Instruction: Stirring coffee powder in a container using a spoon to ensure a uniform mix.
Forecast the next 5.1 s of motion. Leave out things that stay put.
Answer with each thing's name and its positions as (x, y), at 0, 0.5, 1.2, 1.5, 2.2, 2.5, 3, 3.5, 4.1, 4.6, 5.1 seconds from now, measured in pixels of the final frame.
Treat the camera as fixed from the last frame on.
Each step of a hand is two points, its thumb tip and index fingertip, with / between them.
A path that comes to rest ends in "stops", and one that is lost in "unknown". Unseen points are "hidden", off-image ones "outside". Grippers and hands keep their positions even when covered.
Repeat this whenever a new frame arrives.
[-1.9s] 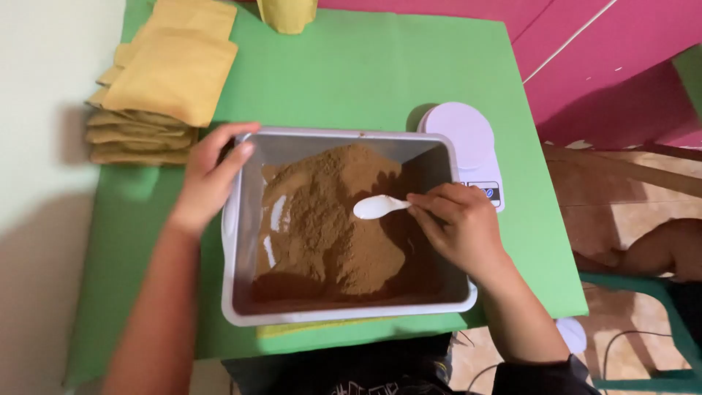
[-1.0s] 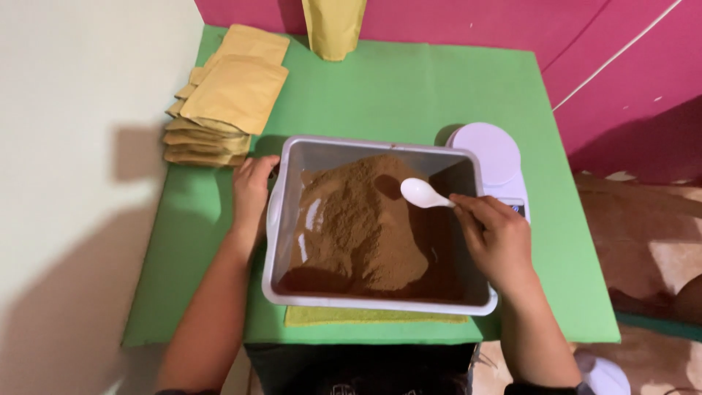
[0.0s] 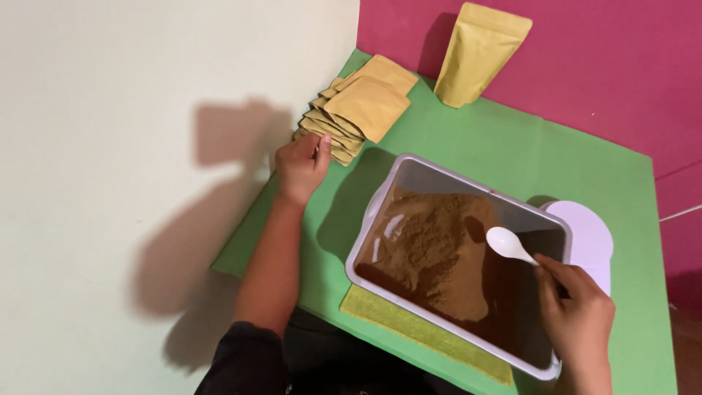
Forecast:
white plastic spoon: (511, 246) (504, 249) (506, 250) (503, 245) (504, 246) (505, 247) (500, 251) stops
stack of flat kraft paper pouches: (356, 111) (356, 111) (356, 111) (356, 111) (356, 111) (356, 111) (356, 111) (373, 109) (371, 104) (380, 87) (379, 96)
left hand: (325, 137)/(313, 157) (360, 167)/(346, 177) (345, 155)/(343, 142) (336, 211)/(340, 174) (276, 164)/(286, 167) (275, 204)/(269, 189) (271, 203)/(269, 207) (386, 160)/(416, 119) (369, 181)/(388, 136) (371, 134)/(399, 103) (427, 132)/(444, 142)
right hand: (543, 271)/(538, 258) (533, 273)/(528, 262) (534, 273)/(529, 263) (531, 269)/(527, 259) (534, 271)/(529, 263) (535, 270)/(532, 257) (530, 272)/(524, 264) (532, 275)/(529, 264) (529, 273)/(525, 262) (533, 274)/(527, 262) (528, 270)/(524, 262)

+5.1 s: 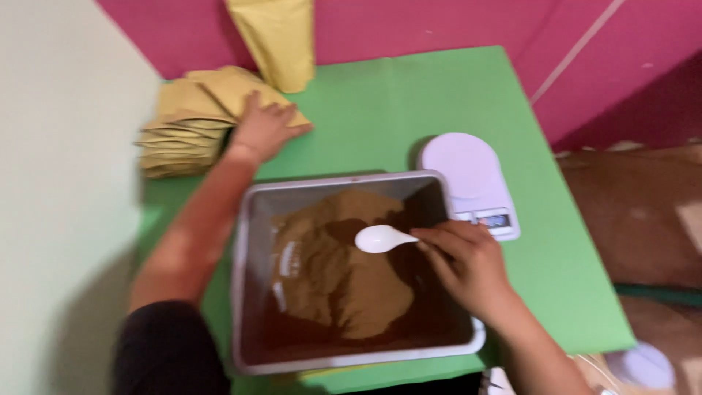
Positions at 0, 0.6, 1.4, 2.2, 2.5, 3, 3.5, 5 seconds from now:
white plastic spoon: (385, 238) (386, 240) (389, 245) (390, 246) (394, 240) (393, 241) (381, 237) (315, 197)
stack of flat kraft paper pouches: (208, 118) (191, 119) (181, 119) (179, 119) (186, 117) (178, 119) (153, 130) (159, 130)
left hand: (284, 128)/(308, 127) (213, 134)/(174, 132) (211, 130)/(214, 107) (206, 128)/(201, 129) (232, 137)/(245, 127) (239, 104)/(244, 87) (212, 144)/(179, 104) (218, 244)/(232, 198)
right hand: (419, 243)/(412, 237) (423, 241)/(413, 235) (425, 249)/(416, 240) (425, 256)/(417, 244) (430, 250)/(421, 238) (427, 249)/(419, 238) (418, 241)/(409, 231) (344, 199)/(344, 199)

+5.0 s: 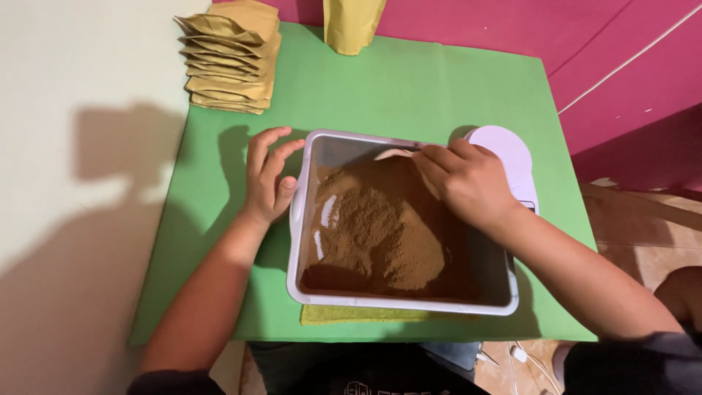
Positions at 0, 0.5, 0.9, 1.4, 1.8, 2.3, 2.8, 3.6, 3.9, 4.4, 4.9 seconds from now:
white plastic spoon: (395, 154) (389, 161) (322, 178) (437, 164) (459, 192) (462, 256) (445, 279) (369, 232) (419, 174) (421, 226) (427, 243)
left hand: (289, 181)/(302, 141) (287, 182)/(299, 142) (286, 184)/(299, 143) (286, 184)/(302, 143) (288, 180)/(301, 141) (286, 183)/(301, 141) (289, 176)/(303, 139) (289, 178)/(300, 135) (289, 181)/(307, 144) (293, 163)/(307, 141) (275, 146)/(281, 165)
right hand: (426, 159)/(423, 161) (428, 169)/(421, 167) (334, 161)/(341, 167) (467, 164)/(463, 166) (480, 181)/(482, 190) (479, 235)/(481, 244) (459, 278)/(465, 272) (391, 218)/(396, 217) (457, 167)/(450, 162) (452, 224)/(443, 217) (458, 234)/(449, 232)

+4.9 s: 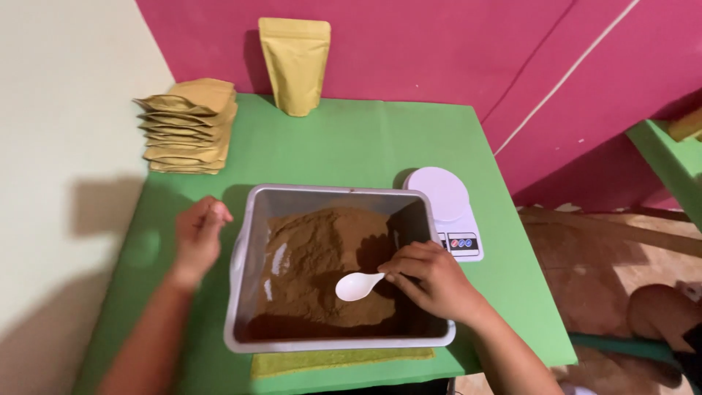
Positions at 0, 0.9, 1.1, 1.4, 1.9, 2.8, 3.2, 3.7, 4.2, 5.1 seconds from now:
white plastic spoon: (361, 284) (392, 225) (353, 237) (347, 237) (349, 269) (347, 231) (345, 250) (342, 274) (348, 280) (339, 268)
left hand: (217, 208)/(228, 223) (215, 226)/(240, 225) (220, 230)/(240, 229) (219, 233)/(238, 228) (220, 233)/(240, 228) stops
right hand: (387, 273)/(380, 272) (420, 224)/(418, 224) (382, 231)/(382, 230) (371, 230)/(375, 235) (379, 257)/(374, 258) (366, 221)/(370, 226) (373, 279)/(370, 281) (362, 258)/(360, 263) (371, 276)/(370, 284) (365, 261)/(375, 269)

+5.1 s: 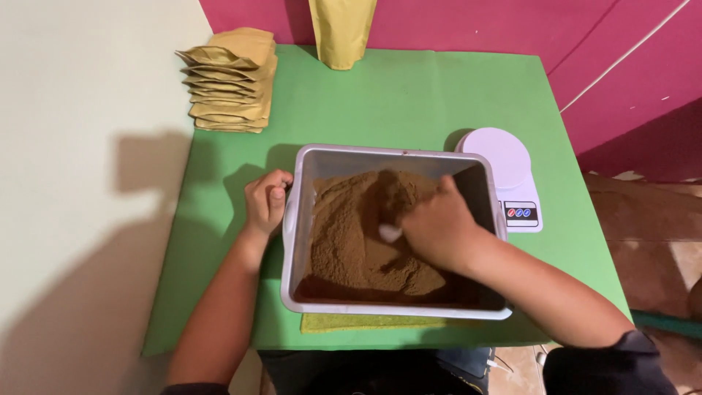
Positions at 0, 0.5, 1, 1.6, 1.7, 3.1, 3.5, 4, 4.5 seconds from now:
white plastic spoon: (391, 233) (391, 207) (380, 210) (384, 195) (382, 194) (380, 206) (379, 231) (376, 235) (367, 223)
left hand: (278, 192)/(293, 185) (276, 190)/(292, 184) (274, 186)/(279, 165) (280, 214)/(316, 188) (279, 213)/(315, 188) (280, 212)/(313, 187) (280, 209)/(311, 194) (293, 202)/(307, 193) (298, 209)/(301, 201)
right hand: (418, 227)/(428, 235) (399, 176)/(395, 185) (391, 194)/(396, 189) (392, 178)/(407, 177) (396, 183)/(407, 180) (395, 192)/(398, 183) (393, 216)/(385, 210) (393, 215)/(378, 214) (388, 207)/(371, 203)

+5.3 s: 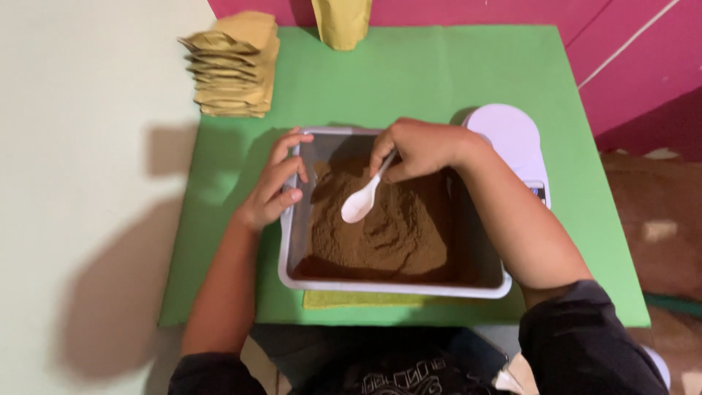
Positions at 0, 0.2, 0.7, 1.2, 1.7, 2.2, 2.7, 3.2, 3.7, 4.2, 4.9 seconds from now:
white plastic spoon: (363, 197) (362, 196) (364, 190) (365, 192) (365, 196) (365, 196) (389, 182) (378, 211) (385, 206) stops
right hand: (385, 182)/(369, 179) (384, 179)/(368, 173) (382, 178)/(373, 172) (383, 176)/(372, 170) (383, 178)/(372, 173) (382, 179)/(373, 175) (404, 158)/(409, 156) (387, 196)/(385, 195) (391, 193)/(390, 195) (387, 196)/(384, 200) (397, 193)/(392, 195)

